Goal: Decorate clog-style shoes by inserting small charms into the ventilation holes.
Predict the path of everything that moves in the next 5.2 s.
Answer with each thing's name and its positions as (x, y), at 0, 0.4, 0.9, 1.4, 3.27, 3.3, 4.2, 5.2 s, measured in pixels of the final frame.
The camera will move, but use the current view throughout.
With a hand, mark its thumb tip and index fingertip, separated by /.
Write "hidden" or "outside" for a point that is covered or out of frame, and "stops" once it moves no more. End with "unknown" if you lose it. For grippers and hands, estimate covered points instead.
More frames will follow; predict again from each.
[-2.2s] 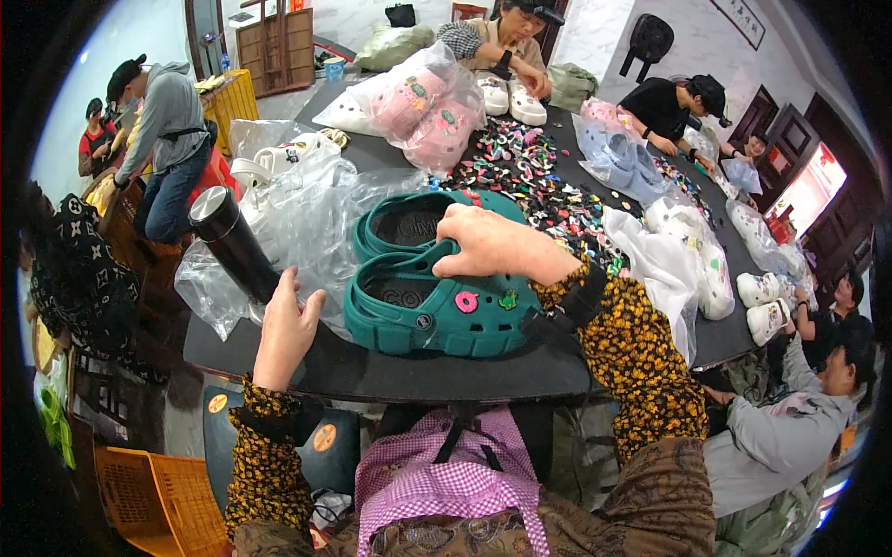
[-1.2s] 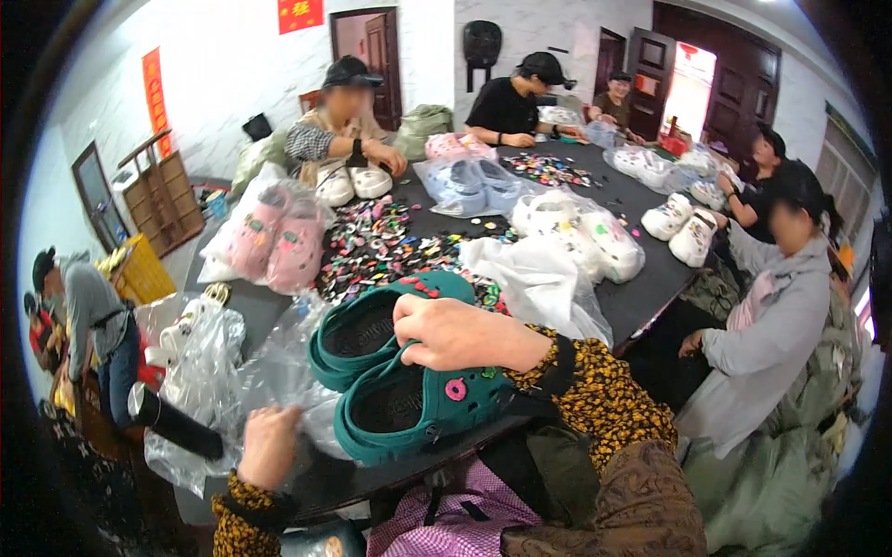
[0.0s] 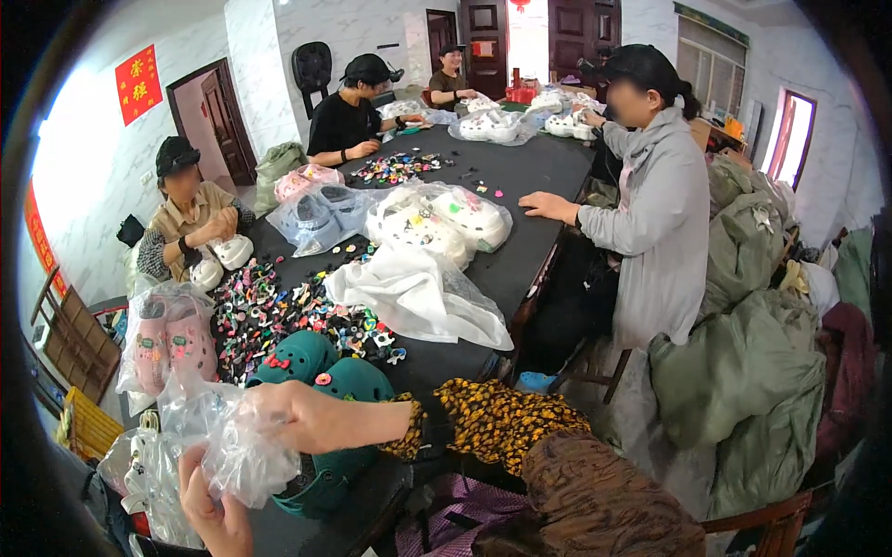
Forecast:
clear plastic bag: (234, 439) (273, 456) (247, 500) (226, 478) (221, 453) (220, 449) (255, 395) (256, 404)
left hand: (238, 481)/(211, 455) (289, 487)/(247, 439) (206, 500)/(187, 487) (218, 508)/(196, 502) (211, 467)/(180, 433) (204, 460)/(174, 428) (254, 405)/(252, 389) (212, 519)/(195, 489)
right hand: (259, 451)/(232, 425) (277, 474)/(265, 478) (292, 491)/(215, 396) (266, 457)/(249, 451) (291, 502)/(252, 481) (293, 498)/(254, 477) (333, 450)/(311, 433) (333, 444)/(317, 429)

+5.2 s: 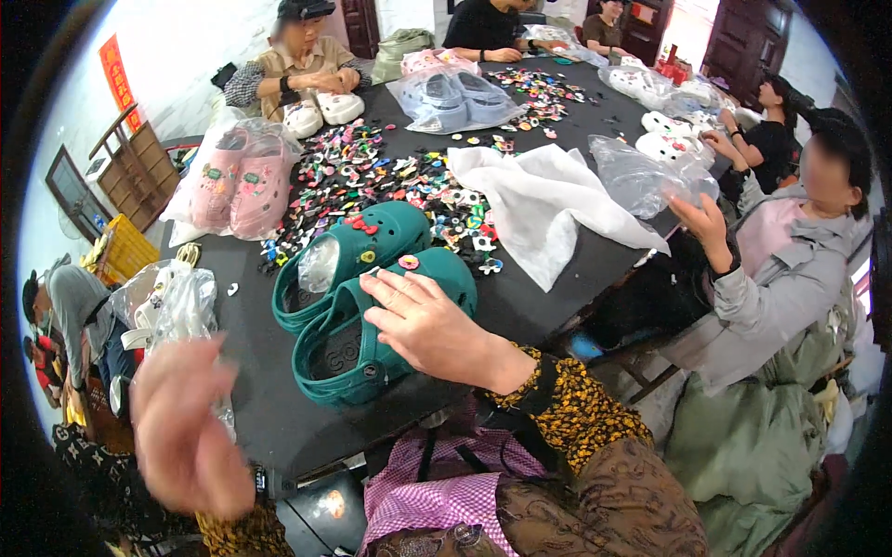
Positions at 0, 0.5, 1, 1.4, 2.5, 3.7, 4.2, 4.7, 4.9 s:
white wrapping bag: (546, 206) (546, 206) (546, 206) (546, 206) (523, 196) (606, 114) (623, 141) (632, 164) (632, 164)
left hand: (212, 409)/(202, 368) outside outside (251, 514)/(262, 502) (250, 477)/(246, 446) (244, 475)/(242, 452) (284, 466)/(279, 447) (299, 431)/(295, 416) (317, 431)/(317, 418)
right hand: (385, 338)/(374, 316) (381, 339)/(369, 318) (346, 296)/(334, 266) (370, 275)/(362, 238) (579, 205)/(570, 183) (634, 133)/(632, 119) (641, 149)/(649, 140) (462, 189)/(453, 165) (345, 300)/(333, 268)

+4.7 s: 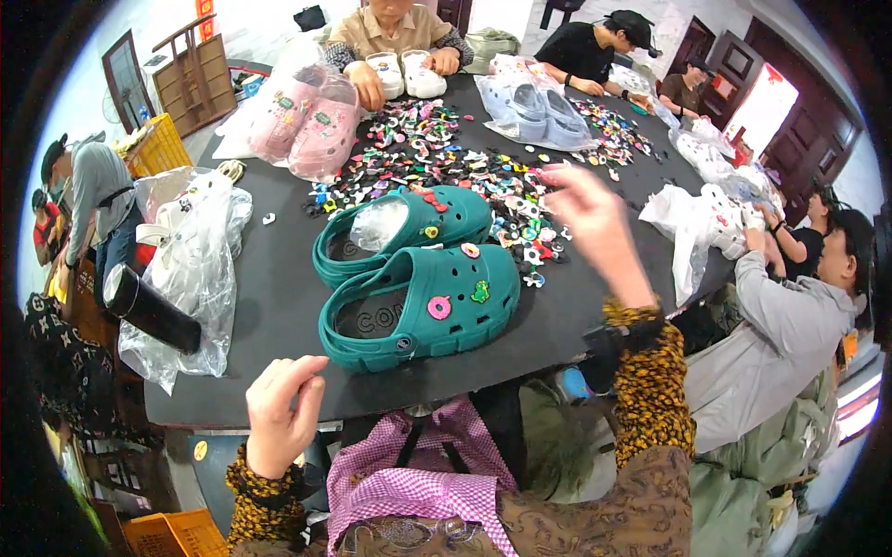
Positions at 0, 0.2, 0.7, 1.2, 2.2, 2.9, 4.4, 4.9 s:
pair of teal clogs with charms: (415, 272) (415, 272) (449, 248) (665, 188) (673, 221) stops
clear plastic bag: (378, 226) (378, 226) (438, 179) (704, 172) (703, 202) hidden hidden hidden
empty green woven sack: (557, 453) (557, 453) (557, 453) (557, 453) (557, 453) (536, 453) (531, 449) (657, 487)
left hand: (315, 380)/(319, 362) (333, 385)/(339, 372) (290, 387)/(295, 376) (331, 391)/(336, 377) (367, 379)/(366, 372) (396, 358)/(400, 351) (412, 338)/(401, 328) (454, 354)/(447, 342)
right hand: (551, 201)/(549, 176) (408, 264)/(406, 229) (465, 217)/(467, 211) (698, 191)/(697, 189) (630, 358)/(633, 349) (543, 520)/(546, 520) (569, 495)/(570, 493) (670, 511)/(675, 513)

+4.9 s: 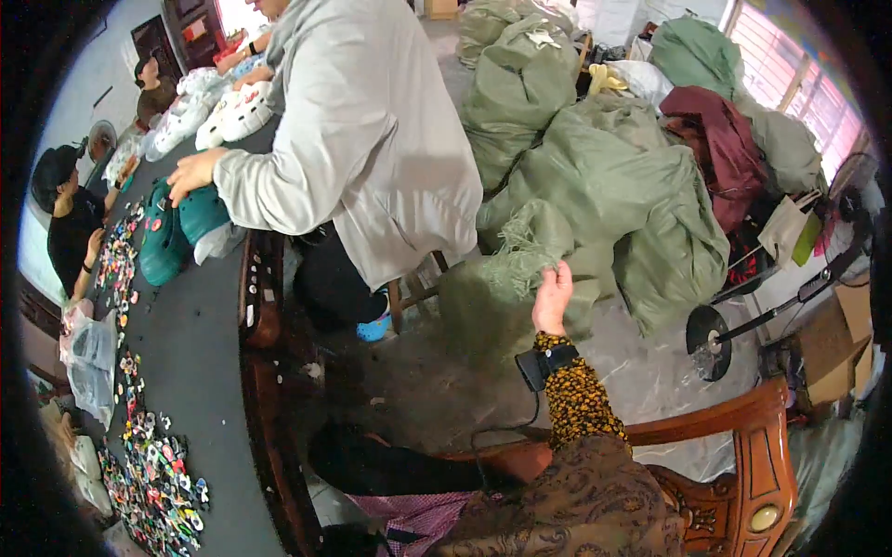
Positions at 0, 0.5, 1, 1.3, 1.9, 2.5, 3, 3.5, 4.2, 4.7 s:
empty green woven sack: (505, 285) (512, 299) (473, 373) (453, 376) (515, 235) (526, 265) (500, 339) (445, 317) (426, 279) (477, 330)
left hand: outside outside outside outside (256, 544)/(247, 540) (266, 503)/(249, 494) (368, 442)/(327, 405) (409, 344)/(403, 324) (431, 341)/(431, 321) (377, 444)/(374, 429)
right hand: (546, 268)/(552, 257) (489, 341)/(487, 334) (524, 331)/(522, 323) (483, 334)/(480, 334) (567, 156)/(563, 149) (527, 375)/(522, 376) (507, 273)/(498, 272) (501, 341)/(471, 329) (485, 270)/(463, 247) (505, 318)/(508, 314)

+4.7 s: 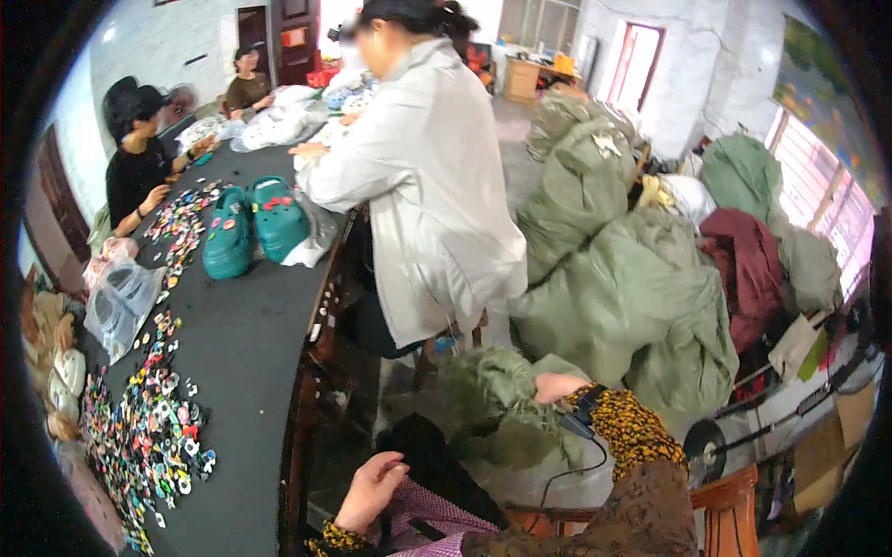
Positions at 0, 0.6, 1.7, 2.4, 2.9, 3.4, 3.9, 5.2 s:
empty green woven sack: (499, 404) (628, 241) (590, 197) stops
left hand: (397, 470)/(396, 458) (385, 468)/(387, 462) (412, 486)/(413, 476) (398, 533)/(396, 528) (411, 535)/(419, 528) (452, 527)/(457, 520) (435, 515)/(435, 513) (313, 360)/(308, 362)
right hand: (529, 398)/(531, 395) (682, 221)/(678, 224) (623, 319)/(619, 317) (628, 321)/(625, 322) (614, 353)/(613, 355) (506, 305)/(504, 310) (515, 368)/(515, 371) (656, 399)/(652, 402)

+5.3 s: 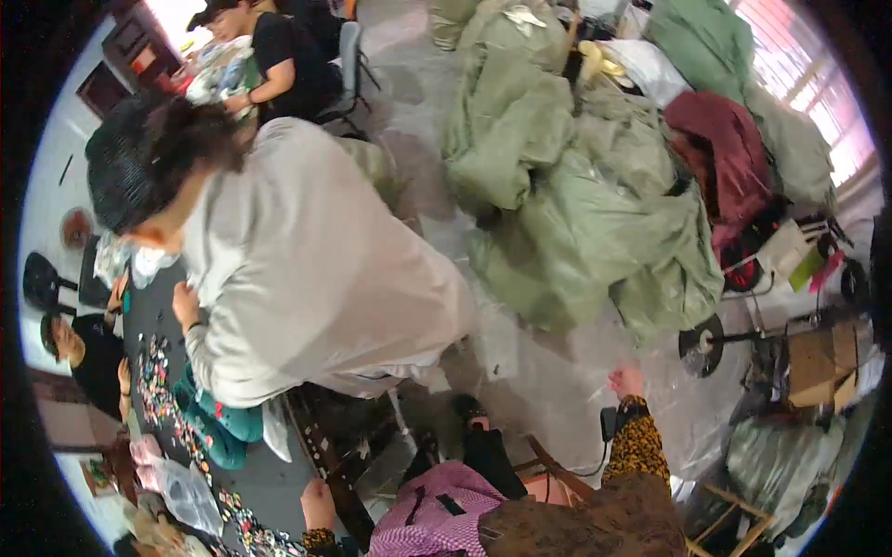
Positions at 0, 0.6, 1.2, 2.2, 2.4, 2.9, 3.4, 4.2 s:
filled green woven sack: (569, 248) (569, 248) (569, 248) (569, 248) (552, 236) (557, 254) (558, 296) (547, 325)
left hand: (325, 486)/(323, 483) (334, 483)/(332, 479) (327, 491)/(324, 495) (389, 460)/(384, 463) (395, 465)/(389, 466) (394, 473)/(392, 475) (352, 486)/(350, 480) outside
right hand: (622, 365)/(618, 367) (629, 367)/(625, 372) (639, 302)/(640, 310) (660, 226)/(651, 234) (656, 251)/(650, 260) (630, 319)/(627, 318) (617, 358)/(621, 345) (615, 332)/(622, 316)

